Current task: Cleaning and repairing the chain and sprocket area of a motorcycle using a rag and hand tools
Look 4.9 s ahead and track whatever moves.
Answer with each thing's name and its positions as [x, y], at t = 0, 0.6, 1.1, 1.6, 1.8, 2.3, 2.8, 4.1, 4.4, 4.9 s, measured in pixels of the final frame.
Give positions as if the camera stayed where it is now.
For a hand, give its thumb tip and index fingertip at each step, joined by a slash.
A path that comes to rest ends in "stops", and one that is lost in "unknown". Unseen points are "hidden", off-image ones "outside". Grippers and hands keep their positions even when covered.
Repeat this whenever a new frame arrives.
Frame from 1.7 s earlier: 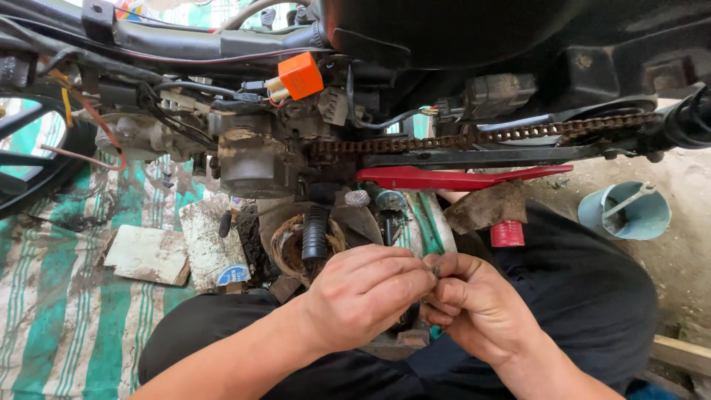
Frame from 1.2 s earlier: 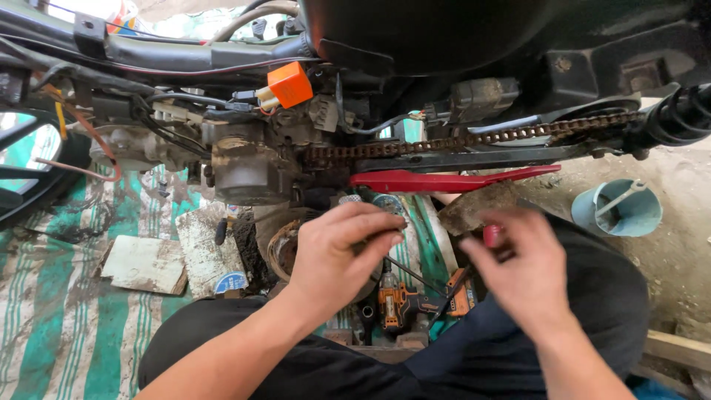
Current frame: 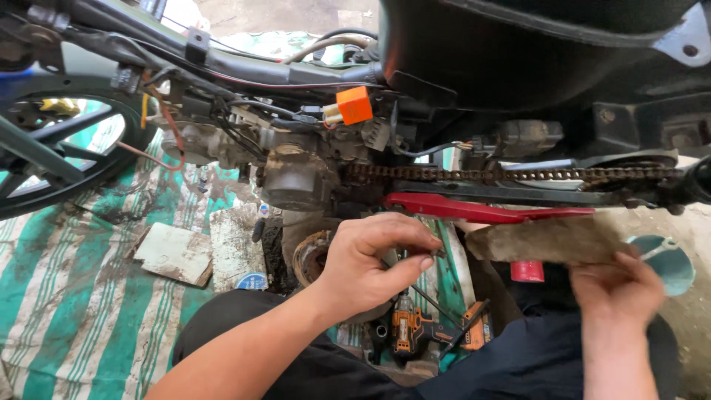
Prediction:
dirty brown rag: [544, 241] [454, 227] [439, 221] [473, 236] [460, 248] [449, 242] [444, 238] [454, 276] [457, 264] [452, 283]
small metal bolt: [438, 253] hidden hidden [430, 230] hidden hidden hidden hidden [444, 254] [450, 259]
left hand: [425, 264]/[433, 246] [420, 247]/[430, 236] [419, 240]/[421, 228] [420, 234]/[424, 222] [419, 243]/[425, 226] [428, 253]/[436, 239] [428, 249]/[430, 238] [436, 267]/[445, 252] [431, 258]/[440, 245] [435, 262]/[444, 250]
right hand: [618, 262]/[624, 254] [491, 261]/[506, 236] [449, 242]/[460, 234] [490, 220]/[502, 209] [475, 241]/[485, 225] [450, 263]/[453, 246] [450, 262]/[454, 247] [475, 255]/[469, 239] [468, 274]/[470, 253] [476, 264]/[469, 242]

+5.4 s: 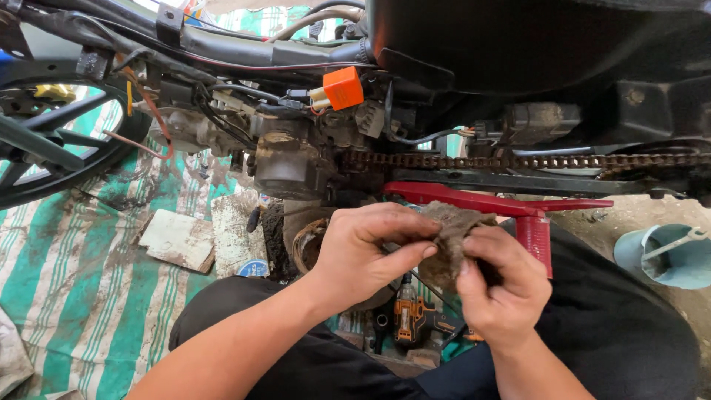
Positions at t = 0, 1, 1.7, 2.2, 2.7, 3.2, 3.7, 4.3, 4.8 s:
dirty brown rag: [453, 240] [444, 270] [445, 269] [446, 277] [443, 309] [570, 208] [536, 215] stops
small metal bolt: hidden hidden [449, 256] [447, 258] [427, 234] [408, 212] [379, 197] hidden hidden
left hand: [428, 251]/[434, 230] [430, 260]/[433, 242] [434, 263]/[435, 238] [436, 271]/[434, 231] [439, 277]/[448, 268] [401, 223]/[412, 202] [370, 202]/[375, 194] [342, 178]/[336, 177] [338, 171]/[334, 177]
right hand: [464, 265]/[467, 245] [462, 262]/[461, 246] [469, 263]/[461, 247] [468, 271]/[464, 252] [458, 269]/[448, 258] [651, 234]/[652, 221] [610, 258]/[634, 238] [403, 317]/[397, 310] [402, 320]/[397, 313]

